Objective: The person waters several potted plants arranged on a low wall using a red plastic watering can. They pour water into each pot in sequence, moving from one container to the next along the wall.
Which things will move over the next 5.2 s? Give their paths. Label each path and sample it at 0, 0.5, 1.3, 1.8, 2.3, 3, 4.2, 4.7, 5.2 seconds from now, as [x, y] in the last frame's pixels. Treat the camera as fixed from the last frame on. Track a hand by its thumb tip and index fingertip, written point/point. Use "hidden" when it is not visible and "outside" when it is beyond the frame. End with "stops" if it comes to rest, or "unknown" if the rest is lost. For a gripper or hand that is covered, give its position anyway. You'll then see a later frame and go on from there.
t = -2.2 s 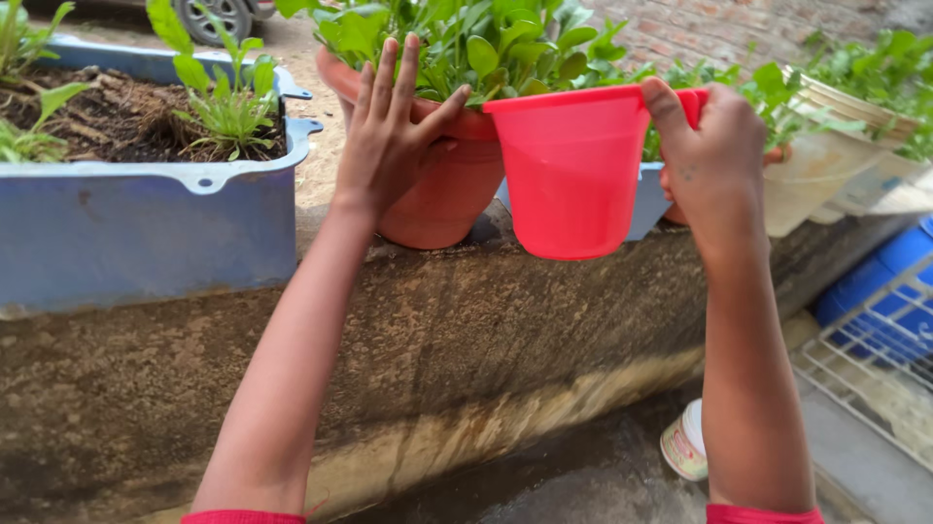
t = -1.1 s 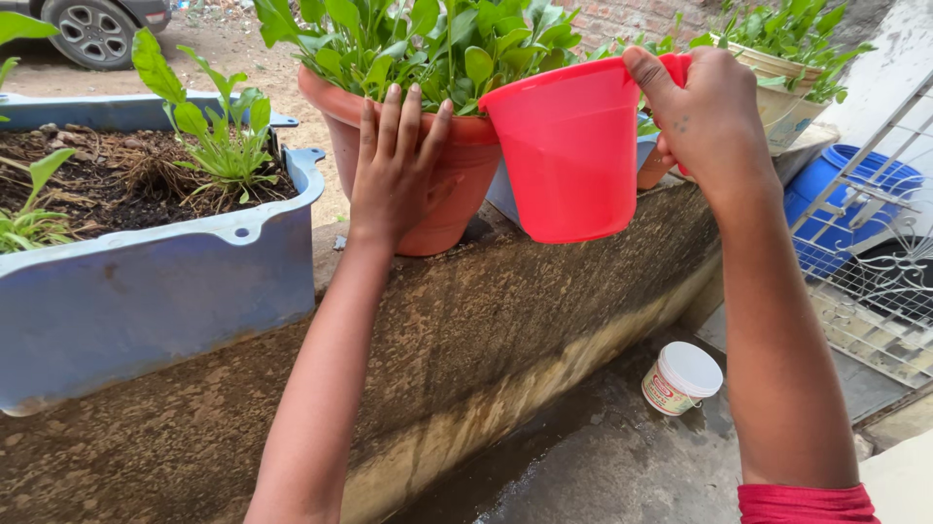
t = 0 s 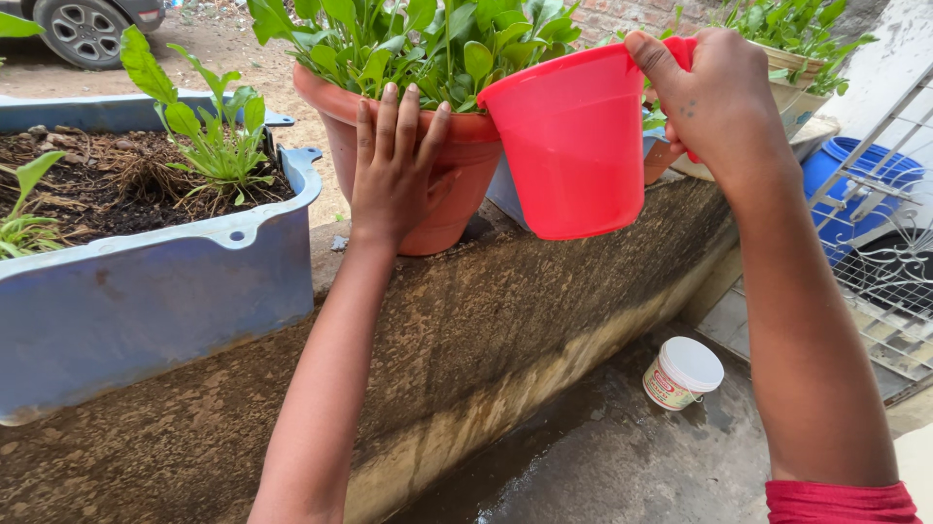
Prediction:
right hand: [635, 39]/[663, 95] [633, 37]/[663, 93] [629, 32]/[658, 85] [629, 31]/[669, 81] stops

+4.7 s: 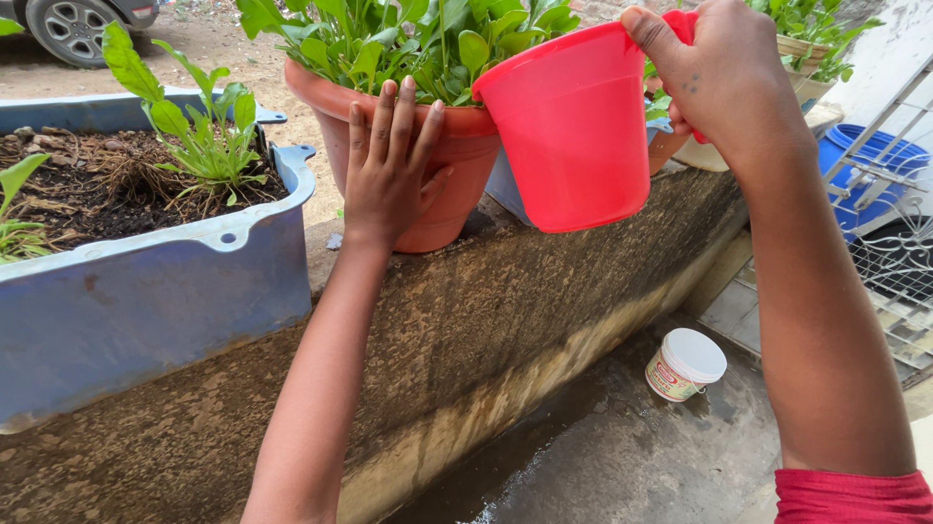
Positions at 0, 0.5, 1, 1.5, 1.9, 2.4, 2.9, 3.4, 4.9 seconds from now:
red plastic mug: [569, 127] [570, 126] [570, 175] [565, 266] [509, 365] [483, 391] [471, 355] [467, 300] [455, 120]
left hand: [449, 165]/[436, 101] [450, 164]/[438, 100] [449, 169]/[438, 102] [545, 320]/[453, 200] [502, 407]/[439, 350] [427, 425]/[389, 305] [545, 376]/[360, 314] [457, 219]/[289, 159] outside
right hand: [633, 16]/[674, 62] [634, 13]/[674, 69] [665, 155]/[655, 185] [661, 274]/[653, 295] [647, 367]/[593, 364] [516, 396]/[539, 327] [486, 386]/[527, 305] [486, 294]/[523, 240] [483, 161]/[513, 91]

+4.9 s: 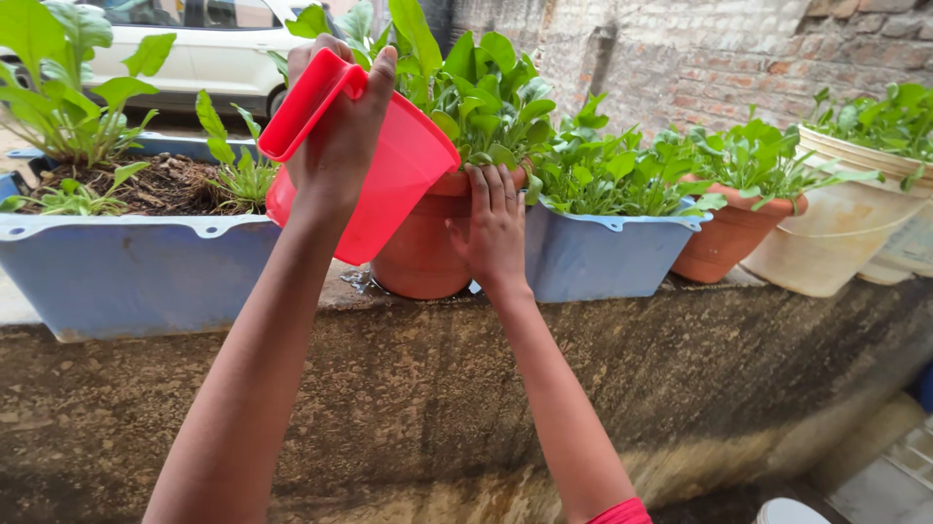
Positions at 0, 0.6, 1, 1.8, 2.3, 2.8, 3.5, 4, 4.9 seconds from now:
left hand: [389, 54]/[348, 70] [381, 42]/[340, 64] [385, 47]/[339, 51] [396, 43]/[361, 68] [393, 43]/[354, 63] [393, 43]/[350, 55] [394, 43]/[349, 53] [398, 36]/[351, 47] [399, 39]/[359, 60]

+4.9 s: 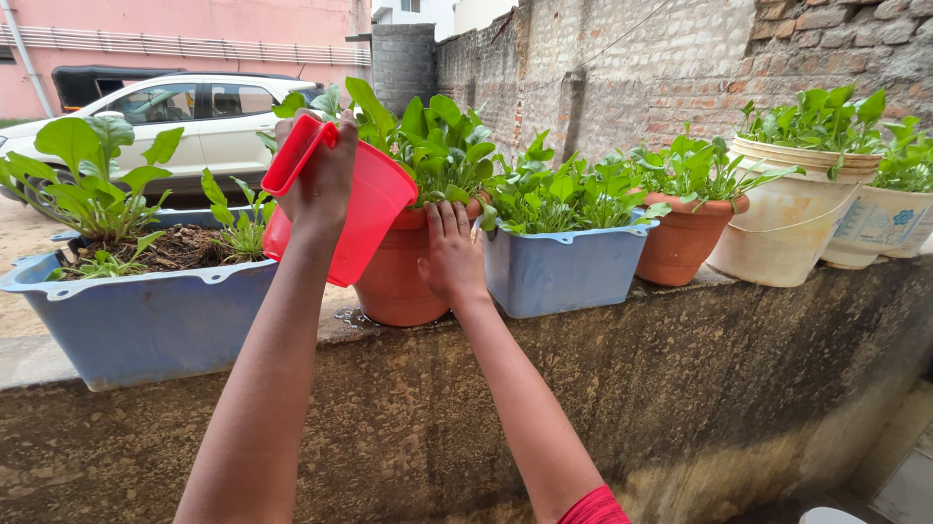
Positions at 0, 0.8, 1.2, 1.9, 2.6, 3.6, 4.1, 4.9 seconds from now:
left hand: [349, 117]/[321, 136] [357, 115]/[324, 127] [359, 113]/[325, 129] [364, 111]/[331, 124] [365, 109]/[329, 127] [367, 108]/[326, 119] [367, 106]/[323, 117] [368, 107]/[336, 120]

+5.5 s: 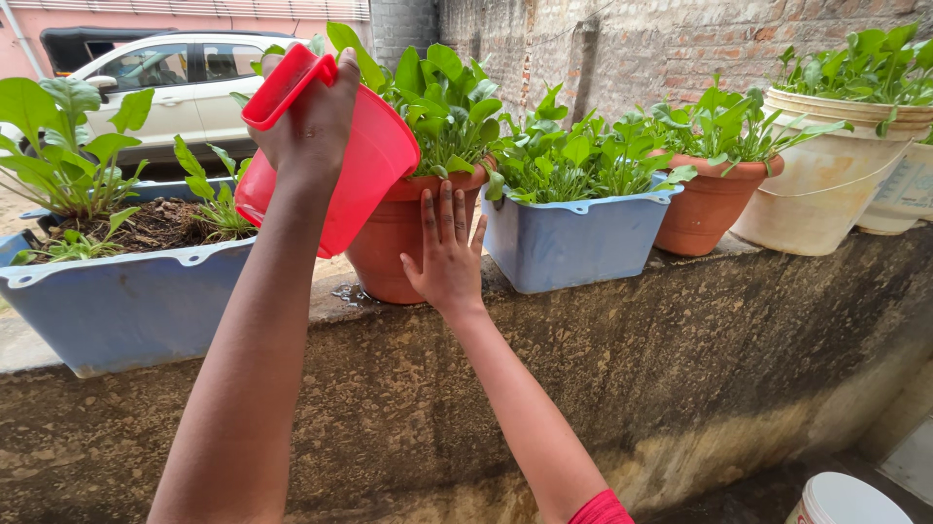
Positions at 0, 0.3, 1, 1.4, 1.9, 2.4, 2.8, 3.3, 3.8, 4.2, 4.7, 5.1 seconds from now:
red plastic mug: [334, 164] [334, 163] [294, 224] [309, 328] [338, 377] [323, 347] [451, 293] [468, 224] [470, 207] [464, 194] [460, 189] [460, 182]
left hand: [353, 54]/[309, 72] [352, 54]/[305, 70] [237, 140]/[235, 161] [265, 312]/[244, 300] [264, 411]/[241, 337] [337, 389]/[277, 352] [392, 326]/[363, 266] [402, 258]/[398, 187] [404, 255]/[393, 187] [399, 262]/[389, 191] [393, 275]/[391, 190] [394, 279]/[395, 192]
right hand: [404, 256]/[430, 192] [405, 256]/[430, 192] [376, 264]/[416, 205] [321, 405]/[369, 315] [386, 406]/[385, 370] [392, 424]/[407, 381] [513, 276]/[537, 277] [504, 149]/[532, 174] [490, 125]/[535, 150] [472, 110]/[528, 131] [467, 109]/[517, 117] [460, 100]/[518, 102]

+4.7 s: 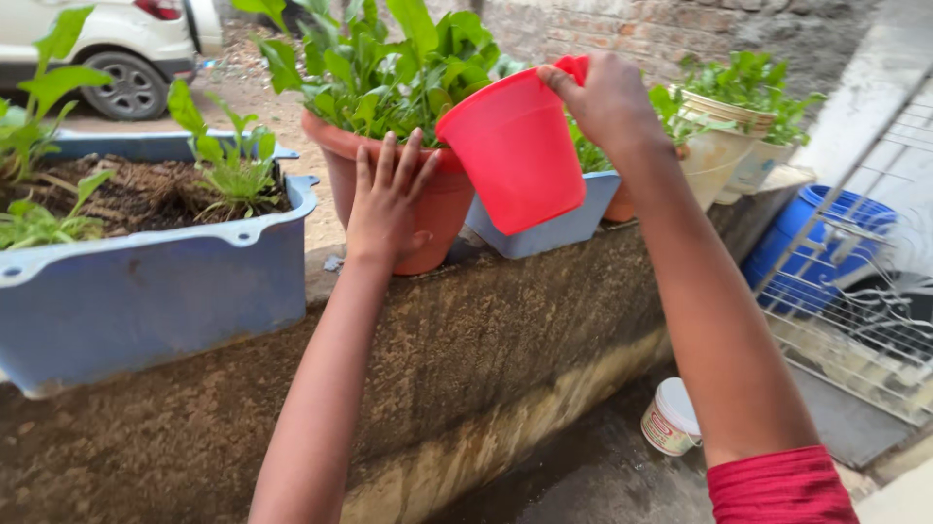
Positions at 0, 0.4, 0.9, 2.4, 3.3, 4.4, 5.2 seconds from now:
right hand: [545, 74]/[576, 85] [536, 63]/[579, 71] [534, 59]/[582, 72] [517, 55]/[567, 64] [517, 55]/[564, 56] [516, 52]/[565, 55] [506, 51]/[561, 51]

